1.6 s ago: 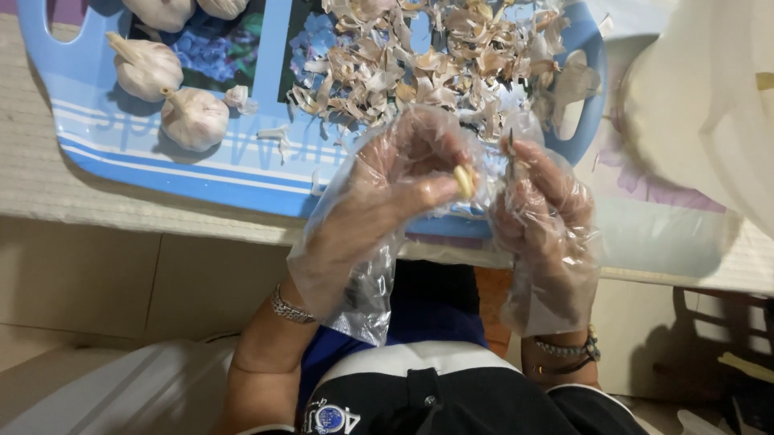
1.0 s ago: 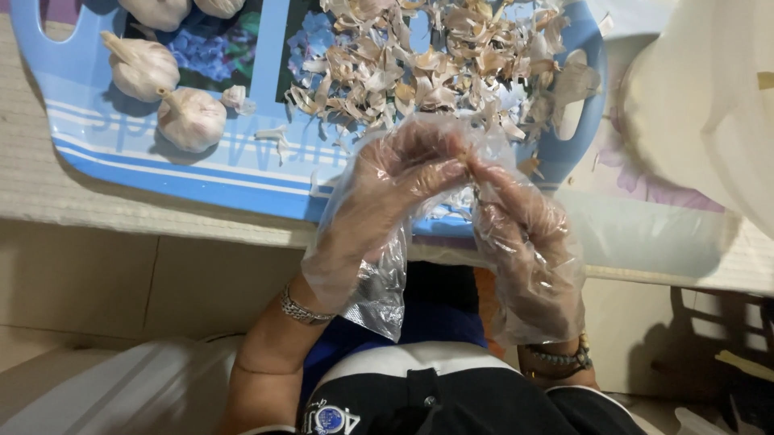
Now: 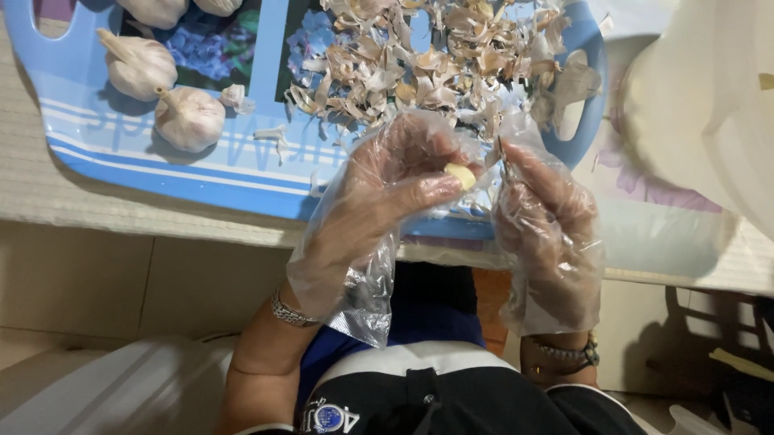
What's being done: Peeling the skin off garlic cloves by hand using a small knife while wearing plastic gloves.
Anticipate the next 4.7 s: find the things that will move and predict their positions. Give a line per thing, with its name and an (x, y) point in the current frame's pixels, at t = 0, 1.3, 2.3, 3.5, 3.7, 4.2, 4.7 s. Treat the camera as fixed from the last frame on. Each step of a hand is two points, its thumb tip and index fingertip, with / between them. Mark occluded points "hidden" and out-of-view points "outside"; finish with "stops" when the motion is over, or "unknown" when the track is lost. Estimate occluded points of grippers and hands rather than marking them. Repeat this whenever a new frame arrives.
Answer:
peeled garlic clove: (460, 176) (472, 172) (477, 168) (470, 167) stops
small knife: (503, 169) (482, 182) (487, 185) (510, 182) (527, 170) (486, 185) (482, 182)
left hand: (456, 183)/(456, 152) (471, 179)/(461, 160) (473, 175)/(467, 157) (461, 179)/(479, 152) (458, 183)/(471, 154) (460, 184)/(466, 159) (460, 192)/(467, 161)
right hand: (511, 194)/(503, 153) (497, 209)/(485, 167) (499, 208)/(487, 168) (538, 238)/(509, 160) (546, 228)/(517, 146) (500, 217)/(493, 158) (509, 213)/(495, 160)

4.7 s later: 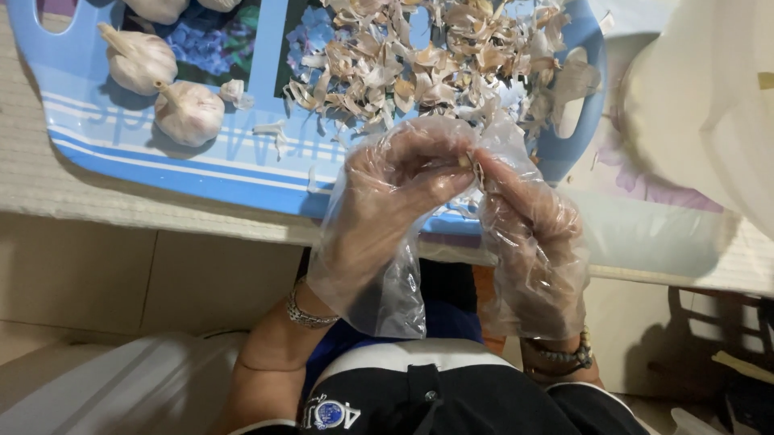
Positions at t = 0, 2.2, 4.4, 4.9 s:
small knife: (479, 176) (486, 170) (552, 146) (562, 135)
left hand: (456, 185)/(464, 154) (461, 179)/(461, 147) (528, 114)/(526, 104) (503, 106)/(499, 115)
right hand: (505, 207)/(492, 154) (498, 197)/(486, 161) (540, 164)/(538, 137) (585, 185)/(579, 143)

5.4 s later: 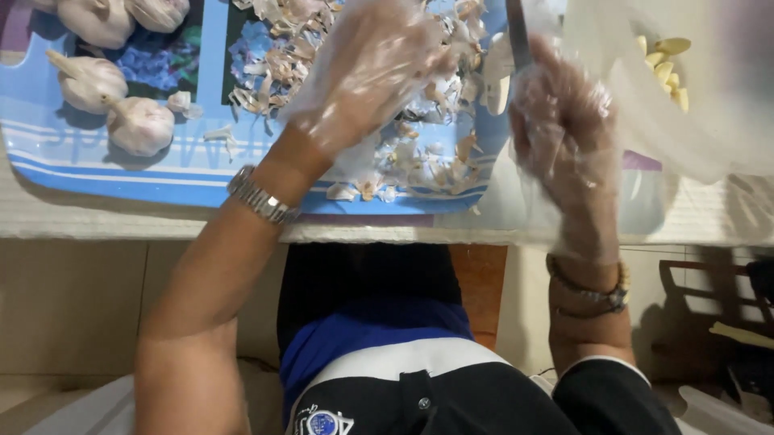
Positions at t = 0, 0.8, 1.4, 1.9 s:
left hand: (376, 35)/(402, 22) (383, 23)/(405, 24) (373, 57)/(431, 59) (404, 3)/(423, 6)
right hand: (519, 97)/(519, 52) (514, 23)/(520, 36) (504, 13)/(512, 31) (492, 37)/(481, 43)

